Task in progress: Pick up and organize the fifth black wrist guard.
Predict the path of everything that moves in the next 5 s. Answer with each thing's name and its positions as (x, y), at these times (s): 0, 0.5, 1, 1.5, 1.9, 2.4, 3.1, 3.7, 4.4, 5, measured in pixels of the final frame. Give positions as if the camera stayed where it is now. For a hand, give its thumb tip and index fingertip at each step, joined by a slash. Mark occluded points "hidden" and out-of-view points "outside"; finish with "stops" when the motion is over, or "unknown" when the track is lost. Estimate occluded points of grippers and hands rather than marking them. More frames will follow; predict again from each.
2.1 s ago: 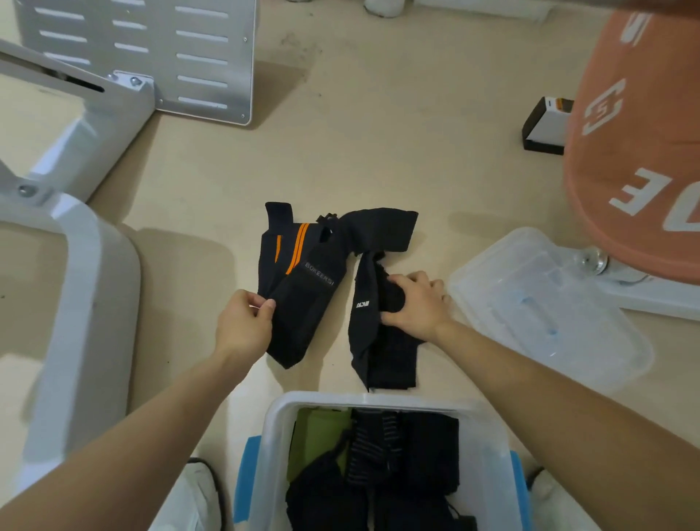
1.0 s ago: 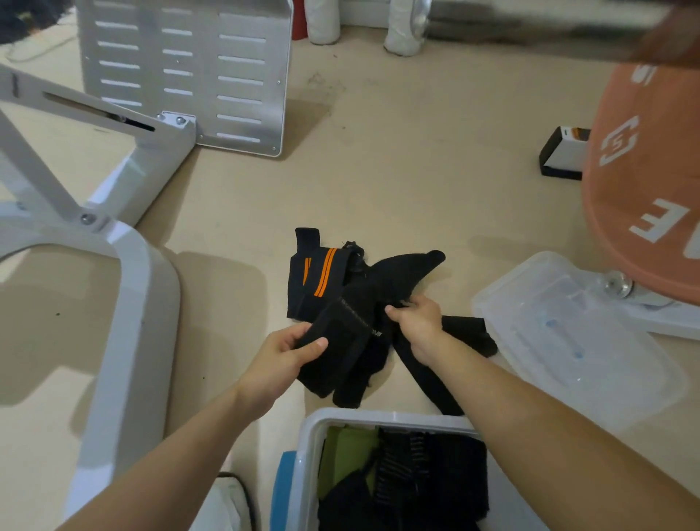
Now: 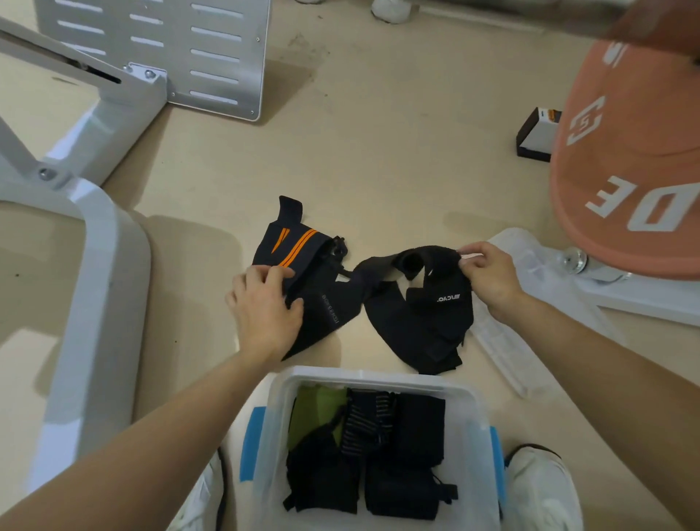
black wrist wrap with white logo: (432, 293) (421, 286) (448, 255) (449, 250) (424, 267) (429, 280) (495, 268) outside outside outside
black wrist wrap with white logo: (413, 334) (413, 334) (435, 326) (373, 223) (328, 299) (301, 301) (329, 288) (333, 266) (613, 265) outside
black wrist wrap with grey lettering: (323, 307) (305, 354) stops
left hand: (297, 300)/(290, 276) (386, 324)/(391, 283) (395, 311)/(394, 313) (346, 136)/(346, 145) (279, 273)/(268, 256) (395, 345)/(402, 305) (363, 215)/(343, 206) unknown
right hand: (462, 262)/(460, 253) (461, 308)/(464, 306) (498, 259)/(499, 248) (488, 230)/(483, 221) (465, 253)/(461, 243) (483, 301)/(472, 269) (551, 217)/(575, 190) unknown

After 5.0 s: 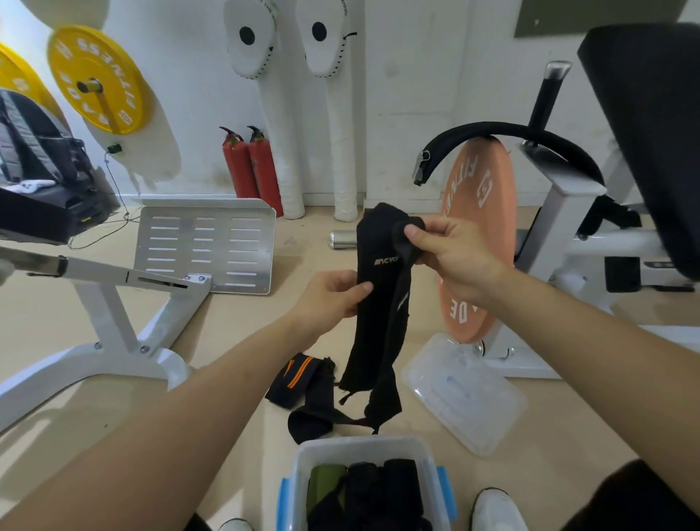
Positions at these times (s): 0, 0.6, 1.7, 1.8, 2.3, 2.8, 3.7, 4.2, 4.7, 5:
black wrist wrap with white logo: (396, 328) (398, 327) (439, 340) (447, 359) (437, 334) (421, 342) (361, 324) (425, 278) (453, 273) (470, 277)
black wrist wrap with white logo: (374, 301) (365, 321) (427, 319) (431, 335) (424, 298) (431, 306) (354, 315) (440, 277) (460, 261) (475, 265)
black wrist wrap with grey lettering: (315, 407) (315, 407) (315, 407) (315, 407) (315, 407) (315, 407) (315, 407) (367, 399) (410, 400) (414, 404)
left hand: (364, 285)/(375, 284) (348, 266)/(356, 252) (356, 356)/(355, 364) (358, 391)/(359, 395) (447, 401)/(435, 383) (405, 378)/(408, 388) (348, 285)/(368, 275) (397, 371)/(385, 318) (426, 356)/(424, 316) (423, 364)/(419, 368)
right hand: (406, 233)/(400, 232) (392, 258)/(396, 258) (419, 298)/(414, 296) (423, 316)/(418, 313) (424, 284)/(426, 264) (435, 282)/(434, 252) (368, 309)/(368, 266) (446, 238)/(446, 229) (483, 224)/(481, 212) (503, 229)/(500, 209)

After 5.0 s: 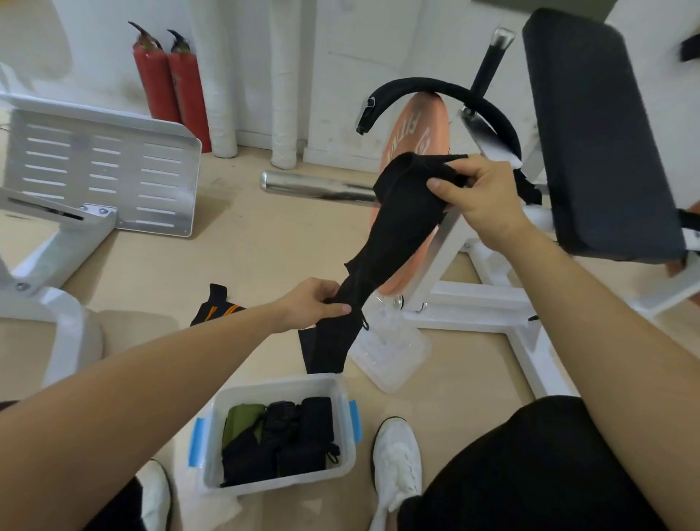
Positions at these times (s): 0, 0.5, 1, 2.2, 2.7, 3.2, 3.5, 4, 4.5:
black wrist wrap with white logo: (397, 228) (390, 240) (351, 271) (363, 270) (316, 303) (267, 310) (288, 309) (267, 311) (268, 277)
black wrist wrap with white logo: (402, 217) (386, 234) (342, 272) (324, 253) (300, 246) (278, 251) (288, 261) (273, 257) (270, 248)
black wrist wrap with grey lettering: (331, 339) (229, 339) stops
left hand: (346, 309)/(341, 313) (280, 279)/(267, 269) (312, 231)/(314, 233) (279, 263)/(271, 252) (265, 181)/(275, 178) (263, 174)/(252, 146) (258, 180)/(255, 161) (264, 189)/(263, 196) (281, 196)/(277, 186)
right hand: (432, 184)/(432, 163) (408, 204)/(399, 189) (365, 211)/(363, 198) (365, 241)/(350, 217) (325, 245)/(316, 235) (288, 211)/(290, 169) (291, 211)/(281, 192) (286, 199)/(298, 180) (279, 206)/(286, 178)

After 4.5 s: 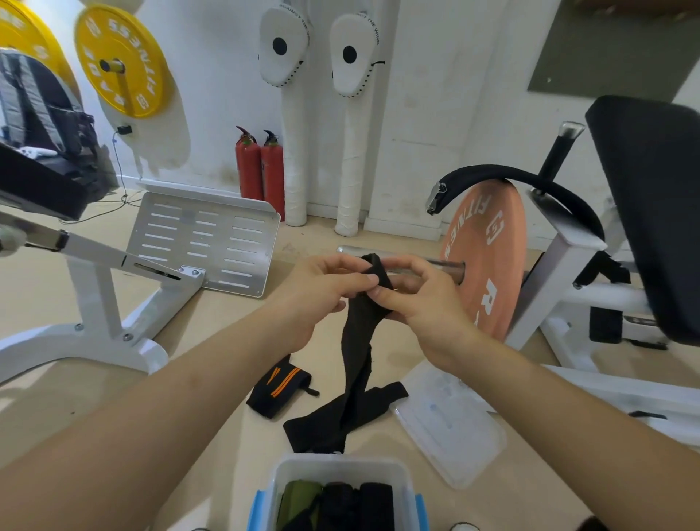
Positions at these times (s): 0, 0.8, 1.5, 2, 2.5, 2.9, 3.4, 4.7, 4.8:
black wrist wrap with white logo: (357, 356) (365, 354) (369, 363) (375, 361) (365, 361) (361, 353) (361, 351) (358, 355) (364, 356)
black wrist wrap with white logo: (360, 328) (370, 327) (375, 337) (378, 329) (370, 329) (367, 326) (357, 329) (360, 333) (366, 334)
left hand: (373, 281)/(369, 272) (369, 277)/(375, 256) (378, 285)/(390, 266) (371, 283)/(377, 262) (378, 285)/(373, 248) (372, 282)/(372, 260) (365, 277)/(373, 256) (374, 297)/(380, 260) (369, 304)/(384, 256)
right hand: (371, 290)/(377, 264) (389, 270)/(384, 253) (391, 273)/(387, 266) (393, 274)/(389, 254) (387, 274)/(379, 258) (383, 282)/(386, 253) (384, 265)/(373, 255) (383, 278)/(372, 269) (384, 277)/(376, 264)

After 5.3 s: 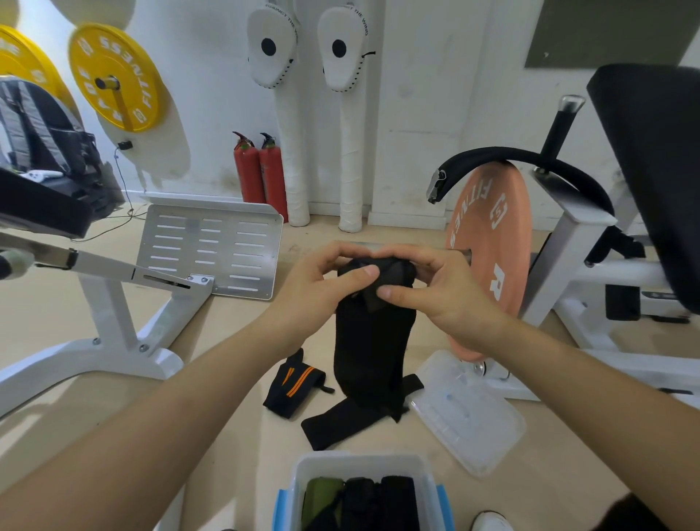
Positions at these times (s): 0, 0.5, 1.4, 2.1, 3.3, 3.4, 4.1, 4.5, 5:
black wrist wrap with white logo: (373, 334) (375, 339) (378, 323) (374, 311) (378, 307) (378, 300) (380, 309) (382, 299) (378, 296)
black wrist wrap with white logo: (373, 317) (371, 317) (374, 306) (374, 300) (377, 290) (378, 289) (375, 298) (380, 290) (375, 291)
left hand: (373, 265)/(372, 251) (371, 290)/(372, 258) (371, 275)/(370, 246) (371, 263)/(367, 245) (375, 289)/(366, 237) (381, 282)/(367, 237) (376, 290)/(365, 247) (368, 259)/(366, 268) (370, 289)/(365, 247)
right hand: (382, 292)/(375, 255) (388, 265)/(376, 254) (395, 250)/(375, 242) (379, 279)/(379, 238) (388, 257)/(377, 240) (387, 262)/(378, 240) (384, 257)/(373, 241) (388, 283)/(382, 248) (395, 254)/(372, 259)

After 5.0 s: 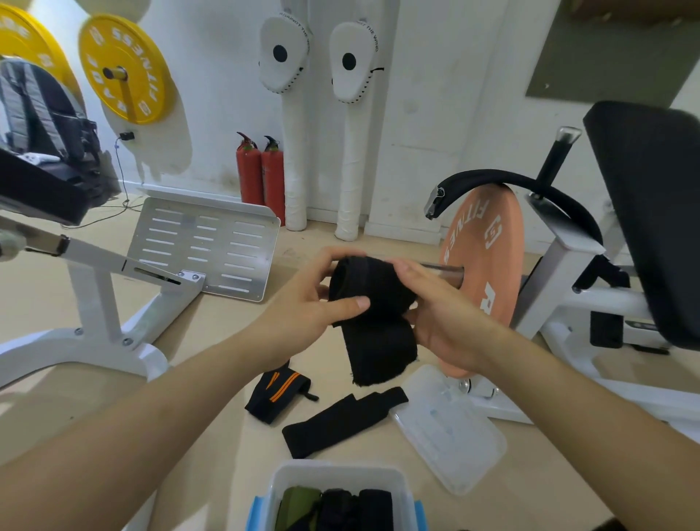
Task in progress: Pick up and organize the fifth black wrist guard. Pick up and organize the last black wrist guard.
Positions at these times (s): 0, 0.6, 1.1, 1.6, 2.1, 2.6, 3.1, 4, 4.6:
black wrist wrap with white logo: (372, 307) (368, 302) (361, 348) (337, 471) (345, 498) (379, 511) (379, 512) (379, 522) (379, 522)
black wrist wrap with white logo: (370, 301) (368, 298) (361, 348) (337, 471) (345, 498) (379, 511) (379, 512) (379, 522) (379, 522)
black wrist wrap with grey lettering: (342, 422) (342, 422) (342, 422) (342, 422) (342, 422) (342, 422) (342, 422) (342, 422) (319, 368)
black wrist wrap with orange stripes: (278, 392) (278, 392) (278, 392) (278, 392) (278, 392) (278, 392) (278, 392) (278, 392) (296, 412)
left hand: (365, 299)/(363, 257) (358, 290)/(353, 266) (354, 346)/(354, 322) (330, 470)/(336, 444) (348, 516)/(336, 489) (395, 512)/(362, 501) (385, 528)/(373, 484) (292, 417)/(295, 412) (290, 423)/(296, 410)
right hand: (392, 266)/(369, 269) (372, 305)/(374, 261) (374, 337)/(362, 324) (347, 467)/(340, 443) (364, 498)/(365, 464) outside/(399, 481) outside/(408, 478) (387, 415)/(391, 405) (377, 403)/(382, 400)

